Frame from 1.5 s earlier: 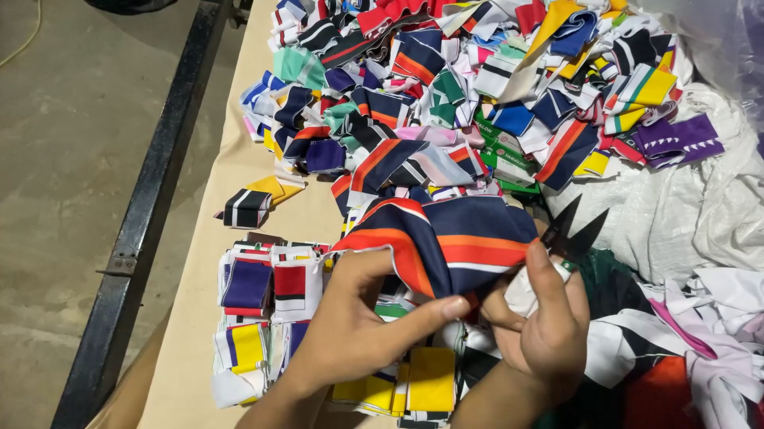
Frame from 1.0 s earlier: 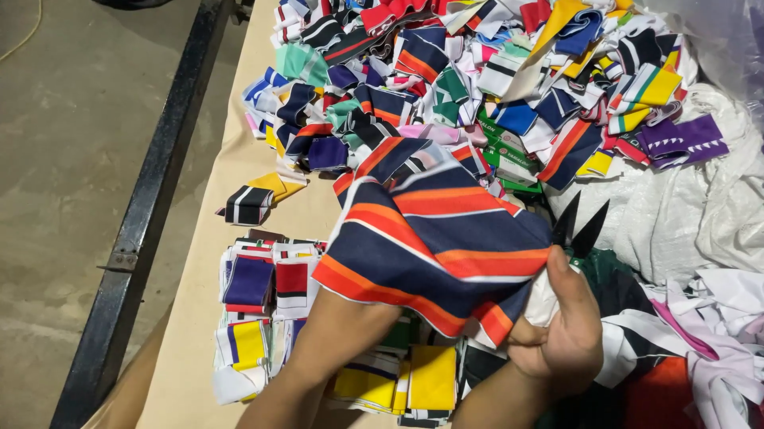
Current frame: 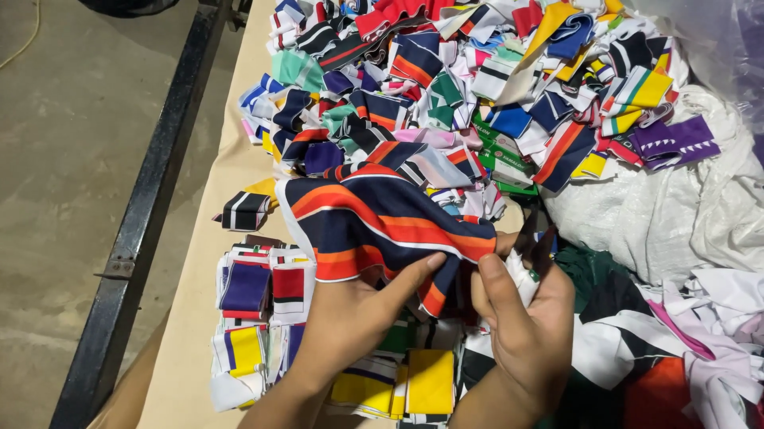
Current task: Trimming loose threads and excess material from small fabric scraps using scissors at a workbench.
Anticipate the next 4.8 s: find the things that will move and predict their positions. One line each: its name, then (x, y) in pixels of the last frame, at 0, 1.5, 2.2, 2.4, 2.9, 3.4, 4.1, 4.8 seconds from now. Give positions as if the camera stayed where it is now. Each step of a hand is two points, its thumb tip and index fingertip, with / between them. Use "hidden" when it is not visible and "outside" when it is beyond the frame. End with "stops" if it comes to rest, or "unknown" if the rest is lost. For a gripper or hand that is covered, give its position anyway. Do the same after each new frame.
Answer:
navy fabric piece with orange, red and white stripes: (384, 229) (386, 227) (394, 234) (394, 234) (394, 234) (398, 238) (399, 244) (402, 248)
thread snips with black blades and white handle: (525, 260) (481, 293) (477, 301) (477, 301) (477, 301) (476, 300) (470, 300) (470, 301)
left hand: (440, 257)/(417, 217) (438, 269)/(396, 180) (438, 285)/(414, 202) (437, 286)/(415, 201) (435, 284)/(414, 199) (442, 292)/(428, 205) (438, 284)/(421, 210) (438, 291)/(429, 230)
right hand: (488, 257)/(483, 259) (469, 289)/(449, 261) (465, 298)/(451, 299) (466, 297)/(464, 323) (465, 296)/(465, 320) (468, 291)/(480, 326) (478, 288)/(472, 334) (474, 292)/(482, 339)

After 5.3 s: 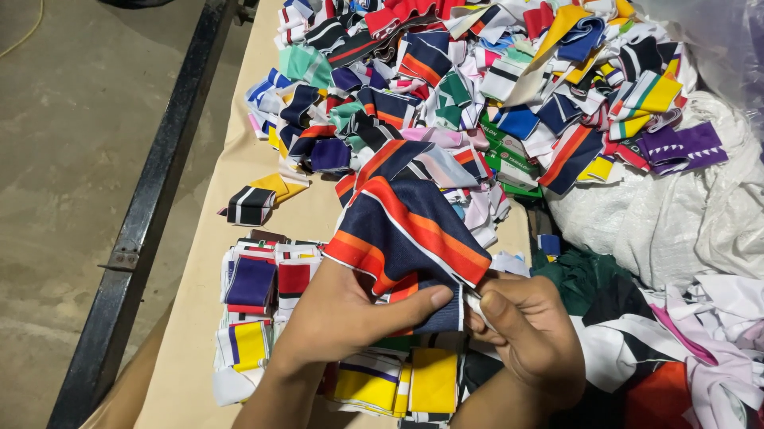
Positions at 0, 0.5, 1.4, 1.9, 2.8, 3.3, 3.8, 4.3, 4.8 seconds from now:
thread snips with black blades and white handle: (476, 303) (476, 303) (478, 298) (480, 295) (480, 294) (478, 295) (475, 293) (476, 287) (477, 287)
left hand: (445, 290)/(439, 225) (445, 290)/(437, 232) (432, 277)/(432, 242) (442, 265)/(446, 263) (437, 268)/(442, 260) (419, 261)/(407, 284) (416, 241)/(414, 209) (431, 252)/(417, 215) (433, 259)/(406, 253)
right hand: (482, 293)/(488, 340) (483, 293)/(489, 340) (487, 289)/(495, 336) (491, 286)/(471, 321) (490, 283)/(486, 323) (485, 284)/(483, 326) (483, 279)/(487, 326) (486, 277)/(468, 315) (487, 275)/(475, 321)

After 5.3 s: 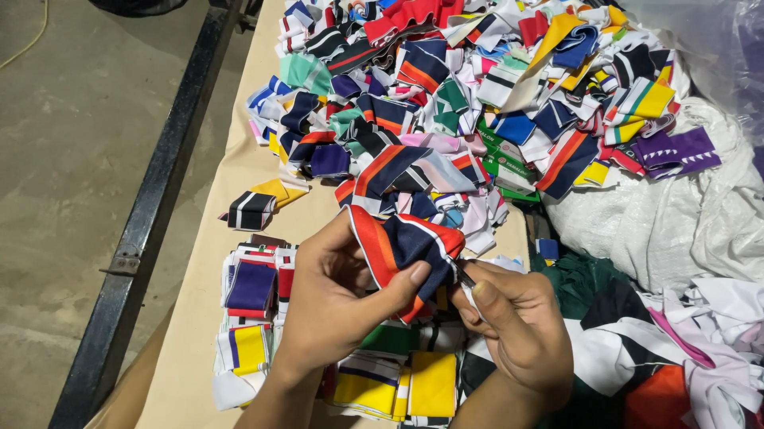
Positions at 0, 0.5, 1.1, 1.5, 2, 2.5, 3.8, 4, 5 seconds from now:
navy fabric piece with orange, red and white stripes: (407, 253) (406, 251) (407, 253) (396, 234) (422, 256) (434, 269) (461, 270) (458, 273) (451, 274)
thread snips with black blades and white handle: (469, 291) (471, 287) (470, 287) (480, 273) (503, 275) (510, 295) (557, 291) (556, 292) (534, 295)
left hand: (425, 269)/(389, 272) (425, 267)/(406, 260) (425, 269)/(400, 275) (404, 241)/(389, 220) (429, 260)/(404, 245) (408, 235)/(386, 256) (451, 264)/(435, 271) (466, 287)/(428, 226) (448, 275)/(466, 281)
right hand: (478, 281)/(485, 325) (482, 278)/(461, 311) (476, 278)/(478, 325) (491, 272)/(450, 253) (470, 265)/(468, 267) (477, 296)/(485, 312) (516, 302)/(509, 300) (511, 309)/(527, 315) (489, 302)/(511, 314)

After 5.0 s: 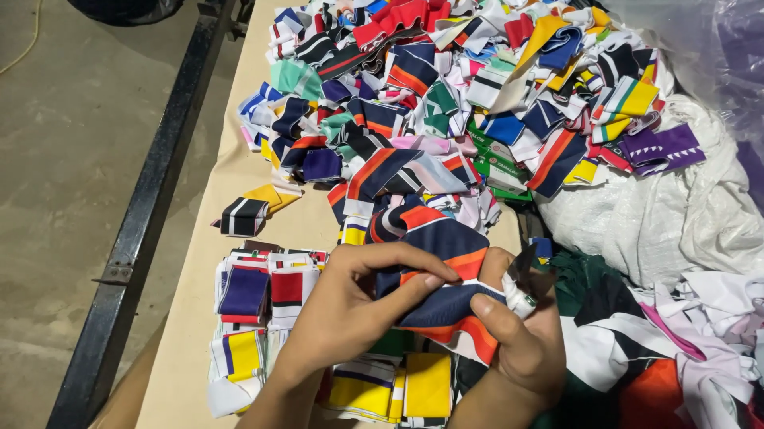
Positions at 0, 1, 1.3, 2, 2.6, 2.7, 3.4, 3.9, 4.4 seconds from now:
navy fabric piece with orange, red and white stripes: (439, 274) (392, 267) (393, 268) (394, 275) (401, 283) (401, 283) (400, 283) stops
thread snips with black blades and white handle: (522, 292) (490, 302) (486, 301) (480, 320) (477, 328) stops
left hand: (436, 275)/(455, 280) (403, 273)/(417, 249) (403, 273)/(420, 250) (405, 312)/(430, 283) (411, 322)/(440, 299) (412, 321)/(441, 297) (408, 324)/(441, 300) (407, 320)/(437, 296) (405, 320)/(435, 297)
right hand: (477, 300)/(500, 311) (470, 305)/(453, 299) (468, 307)/(457, 276) (459, 332)/(453, 293) (448, 335)/(450, 325) (446, 336)/(452, 323) (448, 324)/(472, 338) (450, 334)/(451, 324) (451, 329)/(448, 325)

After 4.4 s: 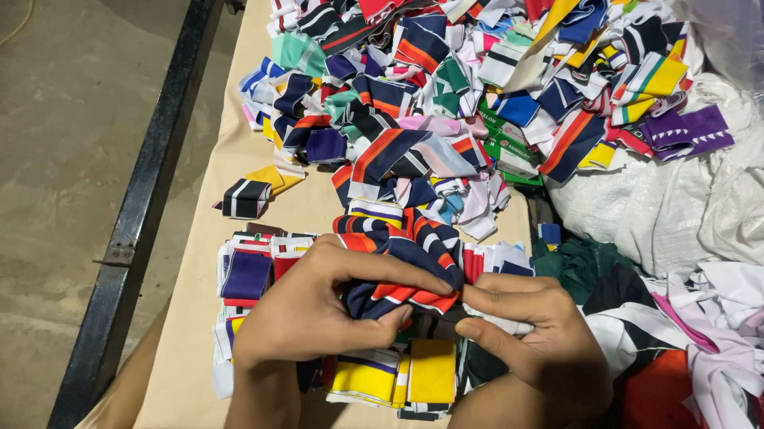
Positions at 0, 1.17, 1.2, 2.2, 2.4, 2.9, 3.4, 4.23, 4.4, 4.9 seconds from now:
thread snips with black blades and white handle: (485, 318) (483, 318) (483, 318) (480, 319) (479, 320) (480, 320) (479, 322) (481, 318) (493, 308) (505, 281)
left hand: (413, 314)/(446, 290) (412, 322)/(450, 297) (412, 322)/(449, 297) (409, 319)/(453, 296) (409, 321)/(454, 296) (411, 321)/(459, 299) (415, 325)/(459, 299) (421, 321)/(459, 291) (419, 309)/(446, 256) (433, 296)/(438, 196)
right hand: (459, 321)/(456, 316) (454, 316)/(490, 335) (454, 316)/(488, 334) (446, 321)/(488, 339) (445, 326)/(439, 324) (445, 325)/(440, 328) (444, 326)/(443, 331) (447, 320)/(440, 313) (474, 318)/(464, 289) (464, 276)/(469, 271)

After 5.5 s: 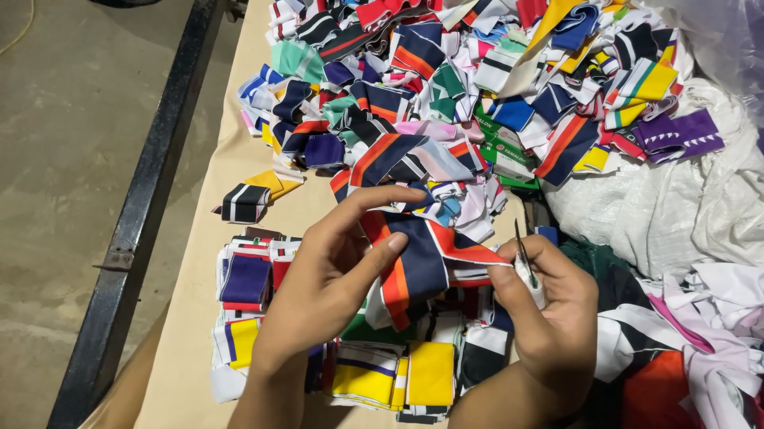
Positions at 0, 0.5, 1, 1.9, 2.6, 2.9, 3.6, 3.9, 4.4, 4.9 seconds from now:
navy fabric piece with orange, red and white stripes: (420, 260) (427, 255) (418, 250) (419, 258) (398, 258) (401, 249) (407, 251) stops
thread snips with black blades and white handle: (526, 272) (525, 272) (532, 261) (520, 269) (480, 302) (479, 281) (461, 282) (464, 287) stops
left hand: (405, 236)/(421, 199) (433, 266)/(443, 218) (414, 241)/(423, 194) (434, 269)/(436, 219) (412, 238)/(414, 212) (421, 246)/(388, 167) (428, 266)/(418, 197) (429, 270)/(417, 200) (431, 275)/(415, 205) (434, 273)/(412, 204)
right hand: (499, 264)/(498, 276) (497, 263)/(496, 275) (502, 247)/(497, 251) (491, 255)/(487, 262) (463, 304)/(440, 275) (471, 280)/(457, 247) (470, 282)/(437, 251) (478, 273)/(455, 310) (471, 272)/(463, 314) (470, 269)/(464, 306)

